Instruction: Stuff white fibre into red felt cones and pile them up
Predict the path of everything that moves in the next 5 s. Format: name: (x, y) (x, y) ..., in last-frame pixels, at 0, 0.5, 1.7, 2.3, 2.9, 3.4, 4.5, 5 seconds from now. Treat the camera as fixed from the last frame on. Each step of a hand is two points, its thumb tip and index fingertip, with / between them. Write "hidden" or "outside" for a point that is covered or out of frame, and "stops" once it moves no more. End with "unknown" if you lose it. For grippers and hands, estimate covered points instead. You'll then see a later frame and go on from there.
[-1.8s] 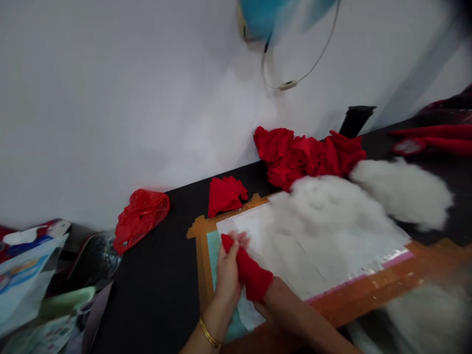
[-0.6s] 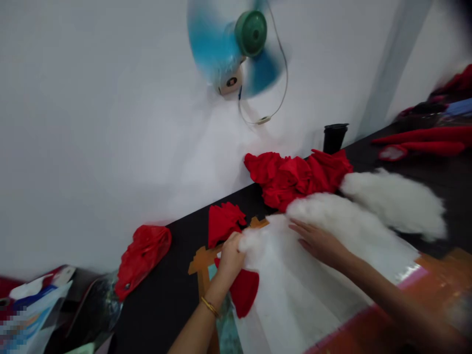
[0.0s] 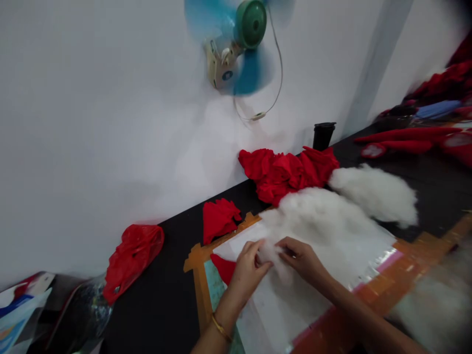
red felt cone: (224, 268) (224, 268) (224, 268) (224, 268) (224, 268) (219, 272) (235, 274) (238, 279)
tuft of white fibre: (271, 255) (265, 258) (254, 251) (254, 251) (253, 254) (248, 266) (248, 284) hidden
left hand: (266, 263)/(268, 249) (259, 267)/(259, 252) (245, 256)/(251, 253) (256, 254)/(260, 255) (255, 255)/(260, 252) (252, 266)/(254, 257) (239, 271)/(243, 270) (258, 300)/(266, 296)
right hand: (283, 252)/(277, 251) (293, 259)/(285, 241) (297, 255)/(293, 255) (295, 256)/(291, 256) (286, 264)/(275, 243) (263, 273)/(261, 238) (253, 285)/(244, 280) (246, 292)/(248, 302)

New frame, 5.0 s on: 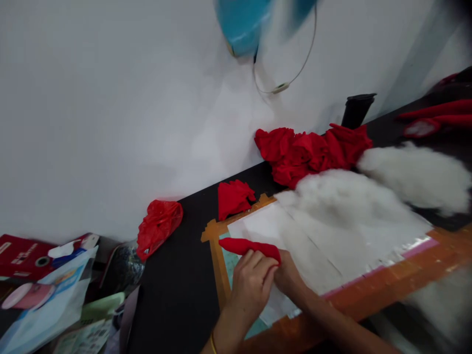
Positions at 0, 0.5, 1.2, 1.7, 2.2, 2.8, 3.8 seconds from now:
red felt cone: (253, 248) (246, 254) (242, 248) (252, 253) (249, 253) (245, 252) (252, 262)
tuft of white fibre: hidden hidden (256, 259) (256, 259) (256, 260) (263, 272) hidden
left hand: (272, 268)/(279, 265) (247, 241)/(241, 232) (235, 235)/(241, 234) (259, 247)/(253, 239) unknown

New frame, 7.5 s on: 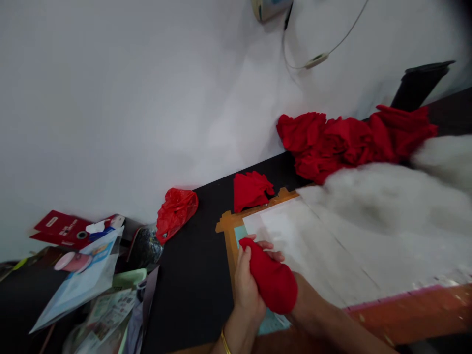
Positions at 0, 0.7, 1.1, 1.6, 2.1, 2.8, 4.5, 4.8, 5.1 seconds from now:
red felt cone: (271, 276) (268, 267) (258, 255) (271, 260) (269, 260) (263, 257) (275, 265) (268, 262) (269, 260)
left hand: (250, 246)/(255, 238) (244, 239)/(253, 234) (239, 235)/(255, 235) (253, 241)/(266, 238) (252, 241)/(262, 239) (245, 234)/(250, 232) (256, 244)/(263, 235) (256, 240)/(255, 232) (251, 238)/(257, 234)

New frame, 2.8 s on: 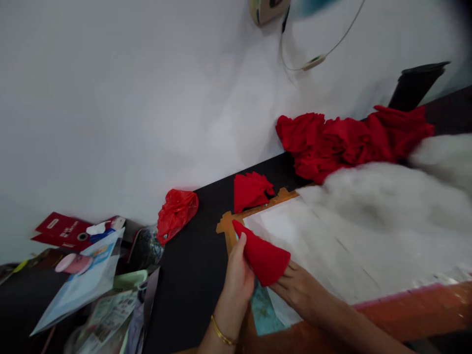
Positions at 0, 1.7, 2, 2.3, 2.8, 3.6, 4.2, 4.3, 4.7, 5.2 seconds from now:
red felt cone: (263, 257) (275, 265) (269, 262) (269, 260) (263, 251) (260, 247) (278, 254) (275, 253) (288, 263) (287, 257)
left hand: (245, 234)/(250, 232) (256, 244)/(264, 236) (256, 240)/(256, 232) (251, 239)/(257, 234) (245, 233)/(252, 231) (248, 234)/(261, 231) (276, 246)/(272, 241) (277, 247)/(272, 244) (294, 257)/(286, 243) (292, 261)/(290, 250)
right hand: (273, 287)/(261, 284) (268, 268)/(254, 248) (266, 265)/(255, 244) (267, 265)/(255, 244) (289, 280)/(271, 264) (296, 278)/(279, 266) (286, 257)/(287, 253) (291, 262)/(290, 255) (281, 244)/(286, 248) (279, 244)/(287, 248)

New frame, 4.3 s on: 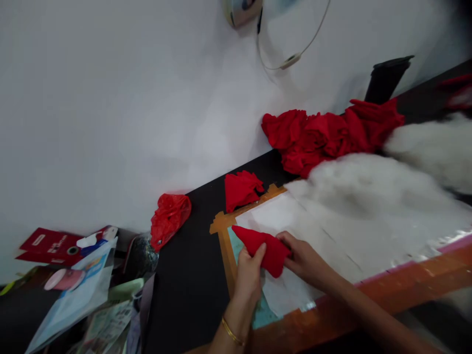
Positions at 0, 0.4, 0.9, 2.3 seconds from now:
red felt cone: (265, 249) (277, 257) (276, 251) (267, 231)
left hand: (266, 242)/(262, 240) (282, 251)/(275, 238) (280, 255)/(278, 244) (258, 230)/(256, 221)
right hand: (280, 256)/(279, 249) (269, 239)/(274, 243) (267, 239)/(275, 243) (279, 246)/(267, 221)

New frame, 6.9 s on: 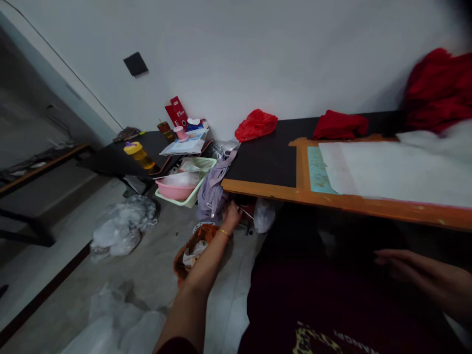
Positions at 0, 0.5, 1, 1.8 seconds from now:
small white-topped object: hidden (236, 209) (313, 245) hidden
left hand: (242, 210)/(237, 201) (240, 212)/(235, 203) (319, 257)/(313, 226) (236, 209)/(236, 203)
right hand: (388, 267)/(374, 253) (370, 261)/(358, 253) (324, 240)/(308, 239) (306, 234)/(300, 239)

